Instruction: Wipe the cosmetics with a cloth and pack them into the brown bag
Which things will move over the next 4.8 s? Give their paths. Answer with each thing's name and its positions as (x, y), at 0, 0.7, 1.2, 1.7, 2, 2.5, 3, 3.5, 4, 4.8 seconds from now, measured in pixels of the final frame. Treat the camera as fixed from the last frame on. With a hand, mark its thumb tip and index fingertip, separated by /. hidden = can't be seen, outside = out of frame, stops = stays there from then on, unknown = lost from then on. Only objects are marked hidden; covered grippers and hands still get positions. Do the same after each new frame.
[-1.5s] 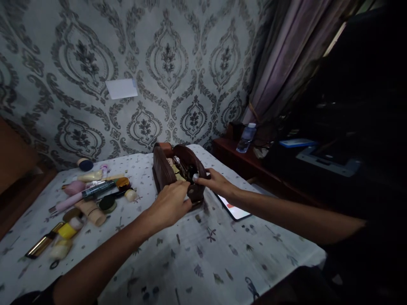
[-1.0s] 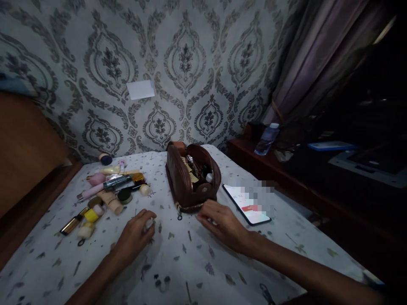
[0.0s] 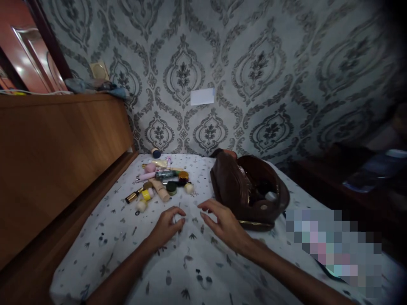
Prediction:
cream jar with blue lid: (156, 153) (156, 153) (156, 153) (157, 152) (158, 151) (173, 200) (181, 231) (176, 230) (179, 229) (172, 233)
small white wiping cloth: (178, 219) (179, 218) (144, 173) hidden hidden hidden (176, 230) (166, 221) (175, 233) (150, 232)
left hand: (183, 220)/(185, 218) (185, 220)/(187, 218) (149, 173)/(152, 171) unknown
right hand: (202, 213)/(197, 211) (209, 150)/(205, 148) (174, 196)/(172, 197) (176, 195)/(173, 198) (176, 195)/(172, 198) (174, 200)/(171, 195) (179, 243)/(179, 225) (179, 243)/(178, 224) (177, 243)/(178, 216) (175, 247)/(176, 225)

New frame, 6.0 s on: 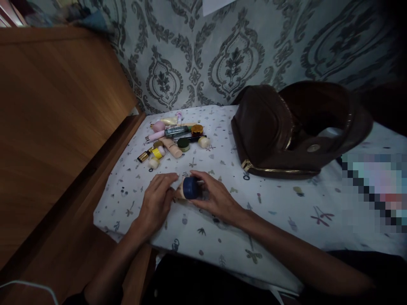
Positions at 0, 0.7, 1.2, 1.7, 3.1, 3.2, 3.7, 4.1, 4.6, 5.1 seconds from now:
cream jar with blue lid: (188, 188) (189, 190) (186, 195) (185, 199) (193, 183) (195, 184) (213, 177) (361, 35) (276, 91) hidden
small white wiping cloth: (177, 183) (182, 190) (172, 188) (176, 183) (171, 188) (170, 193) (189, 163) (241, 93) (259, 111) (265, 108)
left hand: (169, 188)/(183, 178) (172, 195)/(188, 186) (164, 195)/(176, 185) (178, 188)/(185, 181) (178, 192)/(181, 186) (175, 190)/(181, 181) (197, 162)/(201, 155) (254, 92)/(254, 94) (264, 110)/(274, 110) (263, 117)/(289, 105)
right hand: (189, 198)/(187, 175) (186, 202)/(186, 179) (187, 206)/(184, 180) (187, 208)/(184, 187) (193, 194)/(197, 173) (193, 194)/(197, 173) (209, 193)/(211, 164) (331, 60)/(358, 28) (276, 107)/(272, 97) (270, 107)/(266, 99)

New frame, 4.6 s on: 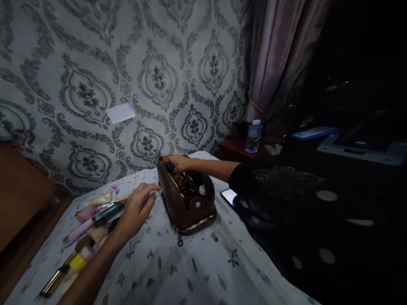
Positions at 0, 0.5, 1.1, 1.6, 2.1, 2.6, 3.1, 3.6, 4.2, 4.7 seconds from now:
small white wiping cloth: (153, 194) (162, 185) hidden hidden hidden (158, 199) (132, 233) (127, 244) (112, 251) (101, 252)
left hand: (155, 194)/(163, 189) (162, 192)/(174, 179) (161, 196)/(172, 179) (161, 198)/(171, 180) (160, 197)/(171, 178) (156, 201)/(164, 176) (134, 235)/(138, 212) (128, 247)/(135, 222) (114, 252)/(119, 236) (103, 252)/(104, 236)

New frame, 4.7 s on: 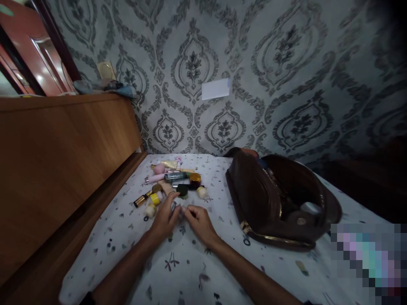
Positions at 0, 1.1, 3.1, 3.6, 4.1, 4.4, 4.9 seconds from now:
pale yellow tube with white cap: (169, 164) hidden (191, 223) (193, 220) stops
pink and white patterned tube: (178, 161) (178, 161) (178, 161) (182, 161) (187, 162) (190, 212) (190, 231)
right hand: (183, 205)/(191, 218) (182, 210)/(191, 219) (197, 210)/(194, 208) (191, 212)/(190, 210) (197, 209)/(197, 205) (192, 219)/(194, 204) (189, 230)/(186, 215)

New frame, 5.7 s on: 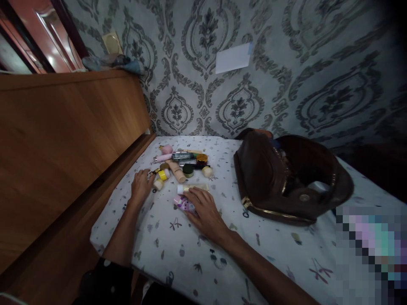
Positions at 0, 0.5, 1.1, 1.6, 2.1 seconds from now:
pale yellow tube with white cap: (191, 188) (191, 188) (197, 191) (201, 192) (191, 190)
gold and black cosmetic stick: (151, 174) (150, 169) (192, 194) (181, 189) (168, 184)
left hand: (152, 174)/(151, 171) (154, 171)/(150, 170) (191, 203)/(187, 191) (185, 196)/(180, 186) (168, 188)/(166, 185)
right hand: (185, 210)/(181, 195) (184, 214)/(185, 200) (201, 195)/(198, 193) (200, 197)/(202, 189) (199, 199)/(198, 189)

